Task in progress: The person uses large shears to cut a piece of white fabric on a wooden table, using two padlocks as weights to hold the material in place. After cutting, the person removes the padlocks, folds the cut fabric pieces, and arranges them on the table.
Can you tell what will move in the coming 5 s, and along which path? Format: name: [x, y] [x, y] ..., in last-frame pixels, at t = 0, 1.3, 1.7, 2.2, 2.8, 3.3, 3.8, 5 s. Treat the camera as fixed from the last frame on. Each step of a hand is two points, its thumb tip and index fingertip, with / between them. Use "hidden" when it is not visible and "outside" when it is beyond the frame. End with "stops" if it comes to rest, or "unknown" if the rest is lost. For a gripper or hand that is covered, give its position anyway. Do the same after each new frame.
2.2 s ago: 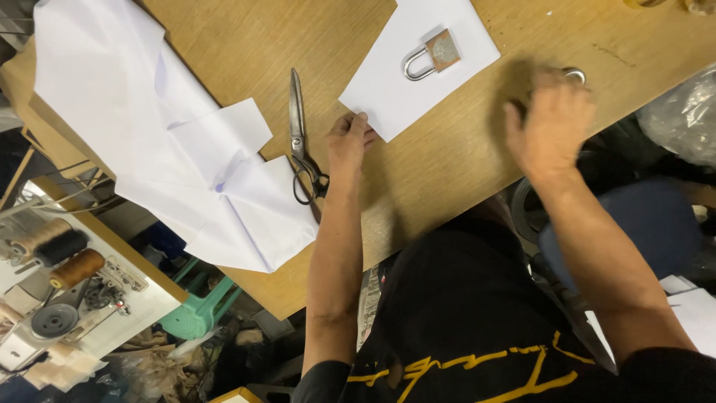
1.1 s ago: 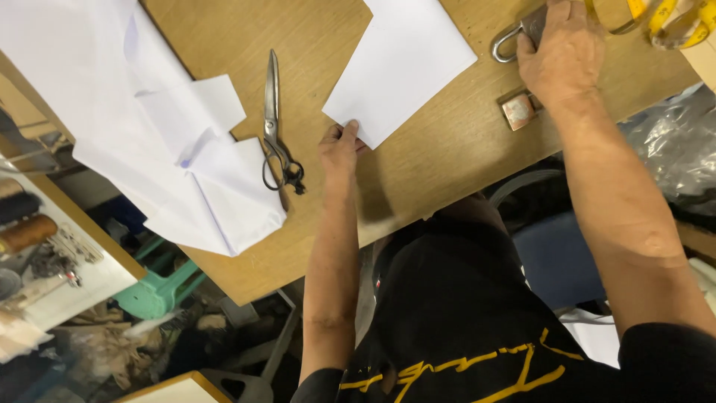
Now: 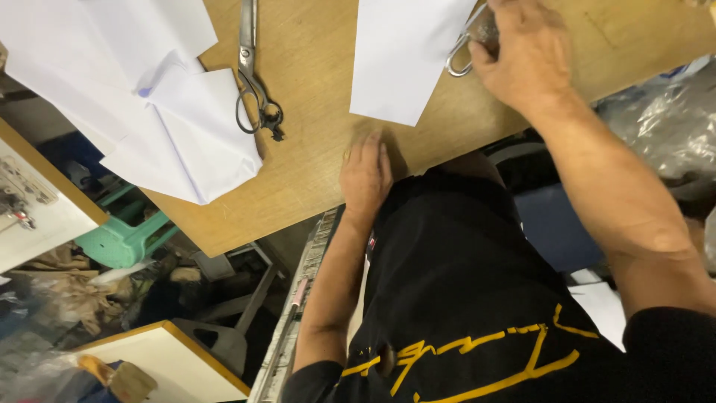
large metal shears: [248, 67] [248, 67] [244, 64] [246, 59] [259, 63] [257, 13] outside outside
rusty padlock: hidden [529, 56] [547, 45] [445, 19] [449, 5] outside stops
rusty padlock: [474, 41] [381, 90] stops
left hand: [379, 145]/[378, 128] [260, 132]/[249, 116] [267, 119]/[255, 123] [267, 114]/[252, 114] [250, 121]/[240, 120] [201, 41]/[195, 31] [205, 4]/[200, 4] outside/[207, 3]
right hand: [478, 42]/[497, 9] [486, 82]/[514, 52] [508, 78]/[540, 40] [436, 45]/[450, 11] [392, 30]/outside [383, 31]/outside [383, 25]/outside [385, 26]/outside

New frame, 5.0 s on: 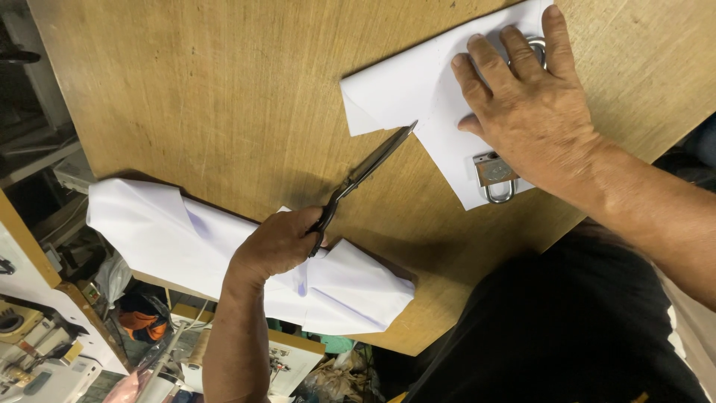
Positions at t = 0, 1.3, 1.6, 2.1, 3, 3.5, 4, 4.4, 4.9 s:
large metal shears: [352, 182] [361, 183] [361, 183] [367, 185] [376, 184] [386, 187] [394, 184] [402, 186] [409, 187]
left hand: [315, 237]/[315, 242] [328, 241]/[329, 247] [323, 242]/[336, 249] [334, 243]/[344, 249] [351, 246]/[356, 250] [371, 250]/[365, 255] [373, 249]/[384, 254] [393, 252]/[390, 256] [400, 252]/[411, 253]

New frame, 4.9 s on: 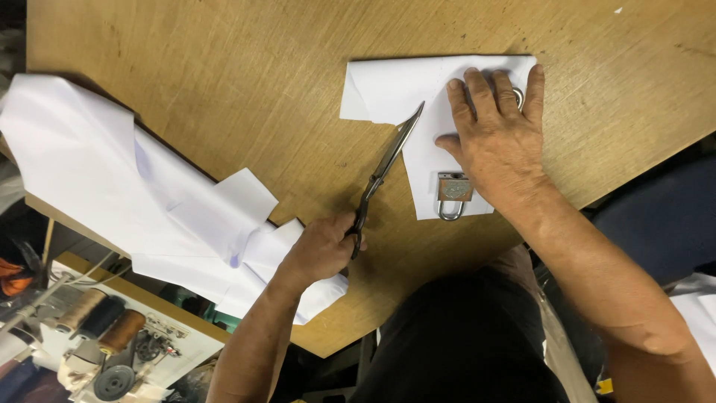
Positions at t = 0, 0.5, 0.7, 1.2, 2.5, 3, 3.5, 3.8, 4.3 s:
large metal shears: [378, 178] [385, 181] [387, 181] [395, 178] [415, 170] [420, 171] [423, 167] stops
left hand: [351, 237]/[361, 241] [368, 241]/[376, 249] [369, 240]/[384, 234] [387, 240]/[392, 239] [421, 231]/[422, 219] [428, 234]/[430, 219] [432, 229]/[434, 214] [436, 227]/[436, 213] [436, 225]/[438, 211]

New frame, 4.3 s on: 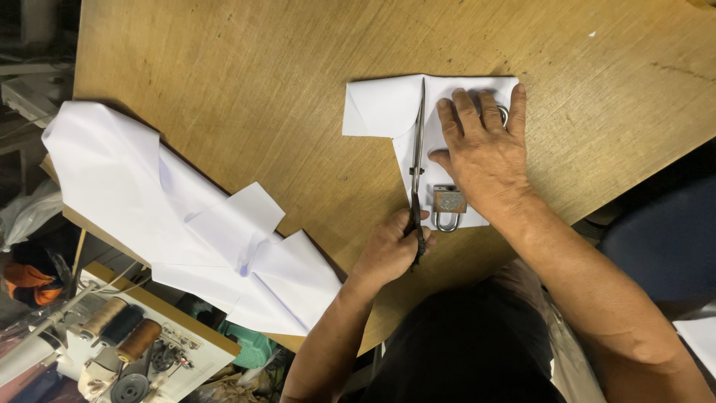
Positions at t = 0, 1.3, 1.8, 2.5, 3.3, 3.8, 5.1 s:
large metal shears: [416, 170] [358, 249] [347, 238] [356, 251] stops
rusty padlock: [449, 207] [449, 207] [449, 207] [444, 216] [615, 119] hidden [643, 129]
folded white fabric piece: [442, 139] [442, 139] [442, 139] [442, 139] [448, 133] [444, 135] [435, 171]
left hand: [427, 229]/[430, 217] [367, 294]/[364, 291] [362, 278]/[352, 272] [410, 270]/[401, 275] [441, 225]/[421, 225] [449, 217]/[439, 210] [403, 236]/[407, 231]
right hand: [435, 153]/[444, 104] [428, 151]/[444, 95] [427, 141]/[443, 88] [449, 220]/[434, 198] [610, 118]/[628, 75] [491, 148]/[458, 139] [481, 190]/[479, 155]

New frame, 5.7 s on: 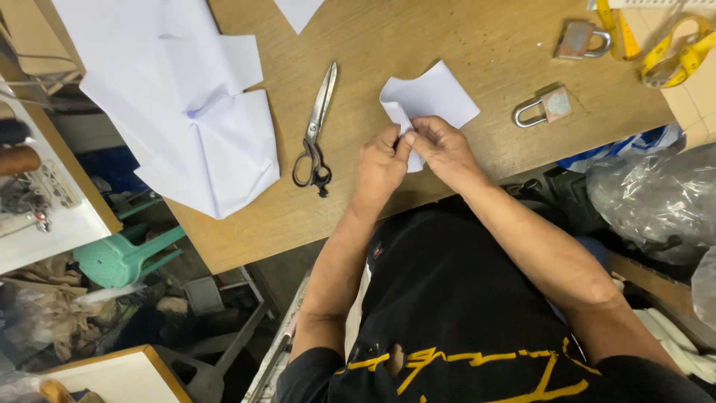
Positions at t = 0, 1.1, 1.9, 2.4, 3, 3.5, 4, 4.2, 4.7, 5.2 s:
folded white fabric piece: [425, 106] [426, 120] [430, 129] [451, 146] [514, 239] [580, 400] outside outside outside hidden
left hand: [409, 136]/[406, 136] [405, 147]/[410, 145] [403, 142]/[403, 141] [390, 124]/[365, 110] [415, 163]/[414, 149] [520, 301]/[519, 289] outside [573, 395]/[573, 380] [441, 283]/[439, 275] [463, 305]/[454, 294]
right hand: [407, 136]/[409, 124] [421, 145]/[420, 151] [443, 160]/[434, 163] [509, 199]/[504, 201] [598, 325]/[592, 339] outside outside outside outside outside

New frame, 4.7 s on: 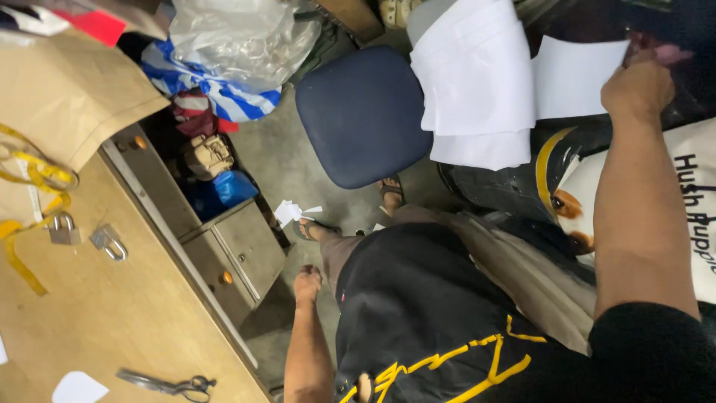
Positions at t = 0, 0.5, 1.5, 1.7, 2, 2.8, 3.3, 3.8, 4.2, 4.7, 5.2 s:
large metal shears: [168, 386] [168, 386] [167, 381] [170, 364] [153, 314] [74, 248] [56, 229] [67, 227] stops
small rounded white fabric offcut: [79, 390] [79, 390] [79, 390] [79, 390] [79, 390] [79, 390] [79, 390] [77, 346] [88, 296] [105, 299] [108, 298]
left hand: [319, 260]/[314, 260] [306, 262]/[307, 263] [166, 387]/[160, 398] [164, 369]/[163, 379] [131, 322]/[135, 331] [162, 353]/[168, 355] [128, 380]/[105, 390] [108, 354]/[84, 357] [143, 391]/outside outside outside
right hand: [623, 70]/[640, 65] [466, 88]/[468, 85] [267, 241]/[273, 230] [186, 263]/[186, 251] [100, 268]/[76, 269] [104, 293]/[83, 296] [90, 281]/[67, 281] [133, 298]/[112, 298] [115, 313]/[87, 309] [134, 319]/[109, 306] [138, 314]/[114, 309]

